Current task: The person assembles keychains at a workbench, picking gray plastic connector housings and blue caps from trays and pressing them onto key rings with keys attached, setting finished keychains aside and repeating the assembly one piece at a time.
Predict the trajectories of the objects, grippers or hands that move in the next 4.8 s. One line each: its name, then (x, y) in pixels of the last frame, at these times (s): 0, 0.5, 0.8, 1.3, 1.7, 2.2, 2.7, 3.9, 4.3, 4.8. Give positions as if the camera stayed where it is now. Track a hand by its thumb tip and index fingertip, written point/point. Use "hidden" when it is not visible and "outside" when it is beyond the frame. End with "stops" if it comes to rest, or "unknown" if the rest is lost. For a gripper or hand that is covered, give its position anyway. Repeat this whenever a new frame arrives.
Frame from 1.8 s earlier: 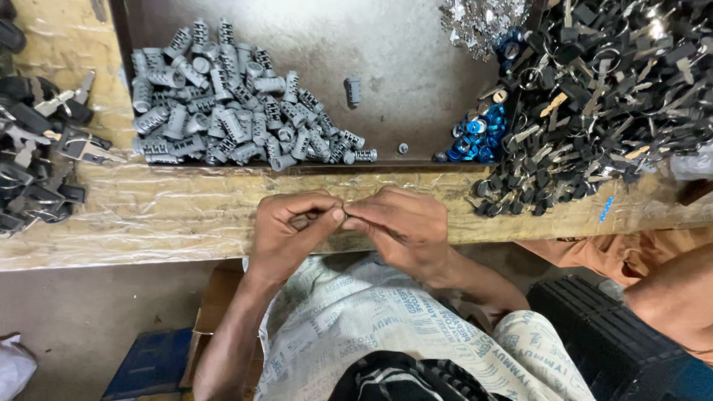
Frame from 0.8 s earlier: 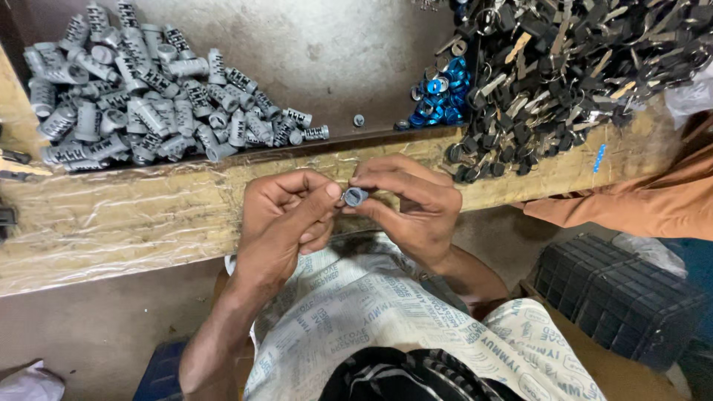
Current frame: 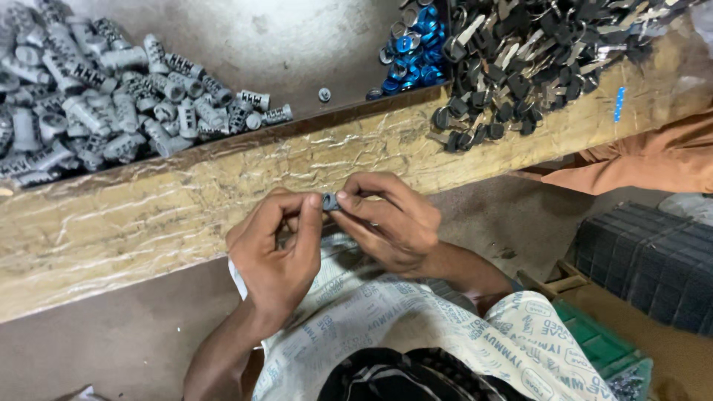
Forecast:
gray cylindrical lock housing: (330, 202) (314, 209) (309, 219) (294, 209) (281, 191) (276, 191) (272, 193) (293, 194) (294, 196) (301, 201)
blue slotted cap: hidden hidden hidden hidden hidden hidden hidden (360, 51) (362, 52) (308, 196)
left hand: (313, 196)/(309, 203) (298, 207)/(297, 217) (298, 215)/(287, 225) (295, 205)/(287, 198) (275, 184)/(274, 180) (270, 185)/(269, 177) (266, 184)/(264, 176) (295, 193)/(292, 185) (296, 193)/(294, 185) (298, 200)/(295, 192)
right hand: (331, 207)/(342, 192) (316, 208)/(324, 199) (316, 216)/(318, 210) (298, 228)/(309, 206) unknown

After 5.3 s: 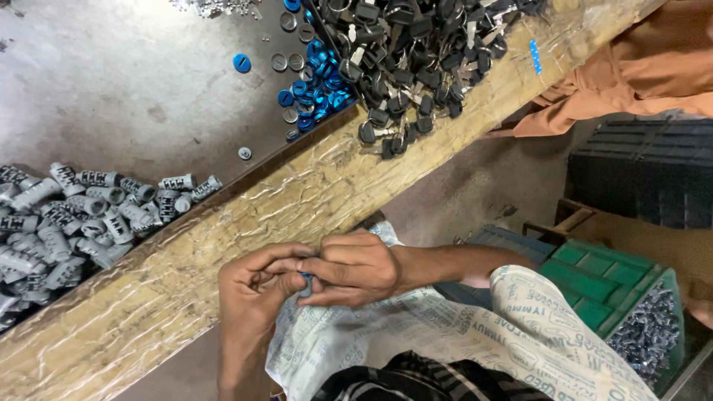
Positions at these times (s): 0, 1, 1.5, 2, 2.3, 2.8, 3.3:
blue slotted cap: (305, 276) (260, 239) (256, 232) (253, 227) (253, 231) (262, 264) (268, 261)
bunch of black-headed keys: hidden hidden hidden hidden (416, 96) (274, 228) (274, 228)
left hand: (305, 281)/(300, 254) (258, 232)/(258, 222) (255, 227)/(254, 219) (252, 224)/(251, 215) (252, 231)/(256, 221) (267, 261)/(266, 249) (264, 261)/(263, 251)

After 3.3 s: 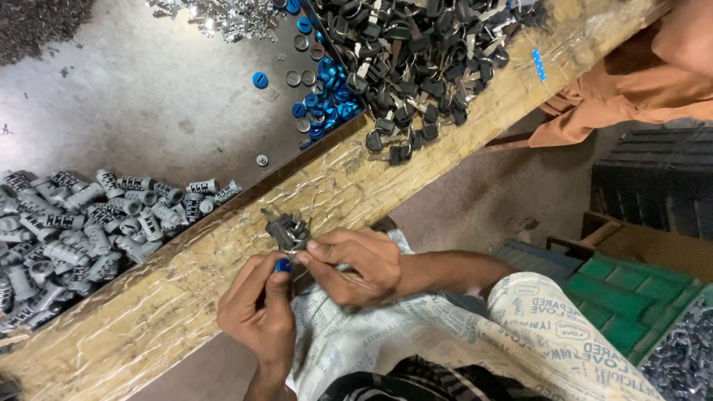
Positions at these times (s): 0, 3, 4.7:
bunch of black-headed keys: (289, 232) (295, 205) (293, 205)
left hand: (280, 264)/(278, 255) (301, 237)/(293, 227) (298, 239)/(290, 228)

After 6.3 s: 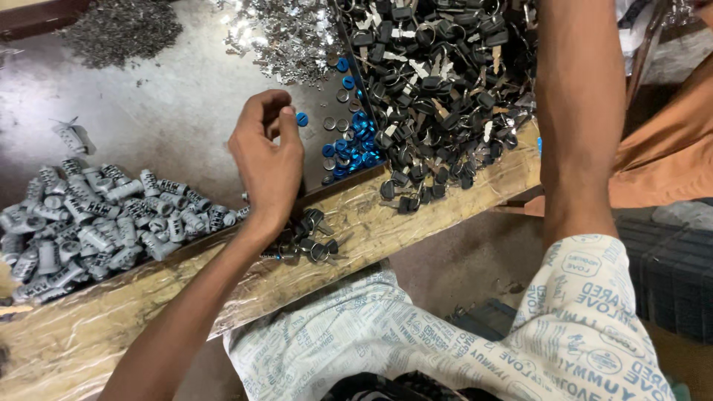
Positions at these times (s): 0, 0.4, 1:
handful of blue caps: hidden (401, 23) (345, 57)
left hand: (285, 108)/(286, 99) (276, 81)/(292, 65) (273, 25)/(325, 31)

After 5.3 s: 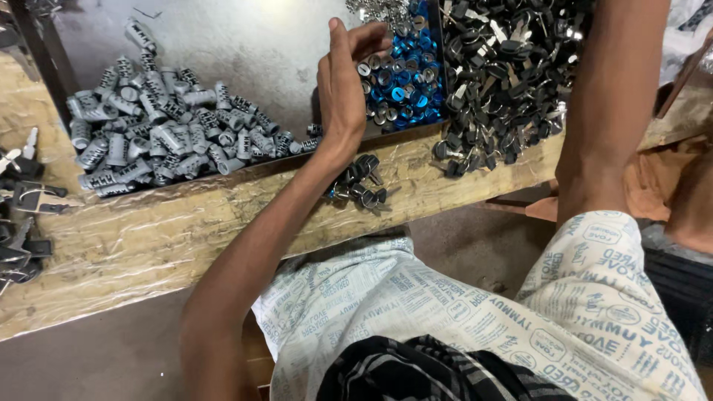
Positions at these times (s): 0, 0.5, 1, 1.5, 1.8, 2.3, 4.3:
handful of blue caps: hidden (403, 48) (404, 65) hidden hidden hidden hidden
left hand: (331, 19)/(389, 20) (331, 12)/(375, 6) (353, 36)/(387, 26) (362, 45)/(393, 36) (357, 43)/(392, 38) (352, 39)/(387, 38) (347, 40)/(361, 1)
right hand: (554, 13)/outside (377, 51)/(381, 29) (402, 68)/(399, 50) (484, 49)/(472, 44) (553, 64)/(542, 61) (537, 55)/(531, 54) outside

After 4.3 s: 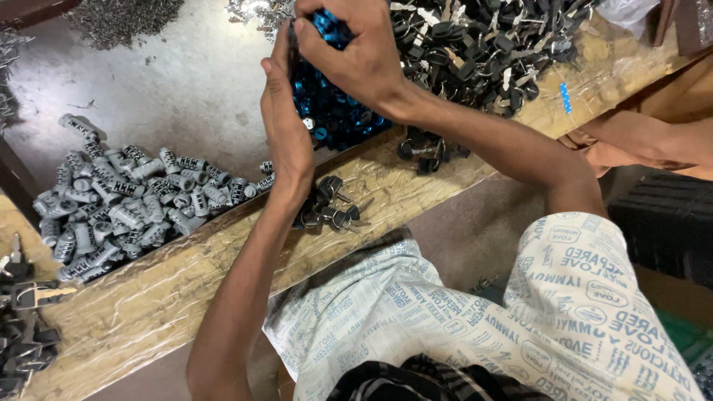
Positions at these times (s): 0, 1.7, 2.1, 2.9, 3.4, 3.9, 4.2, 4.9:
left hand: (268, 71)/(284, 22) (318, 91)/(288, 43) (275, 84)/(272, 45) (321, 159)/(298, 91) (235, 256)/(243, 242) (242, 245)/(252, 238) (296, 232)/(310, 226) (269, 224)/(272, 221)

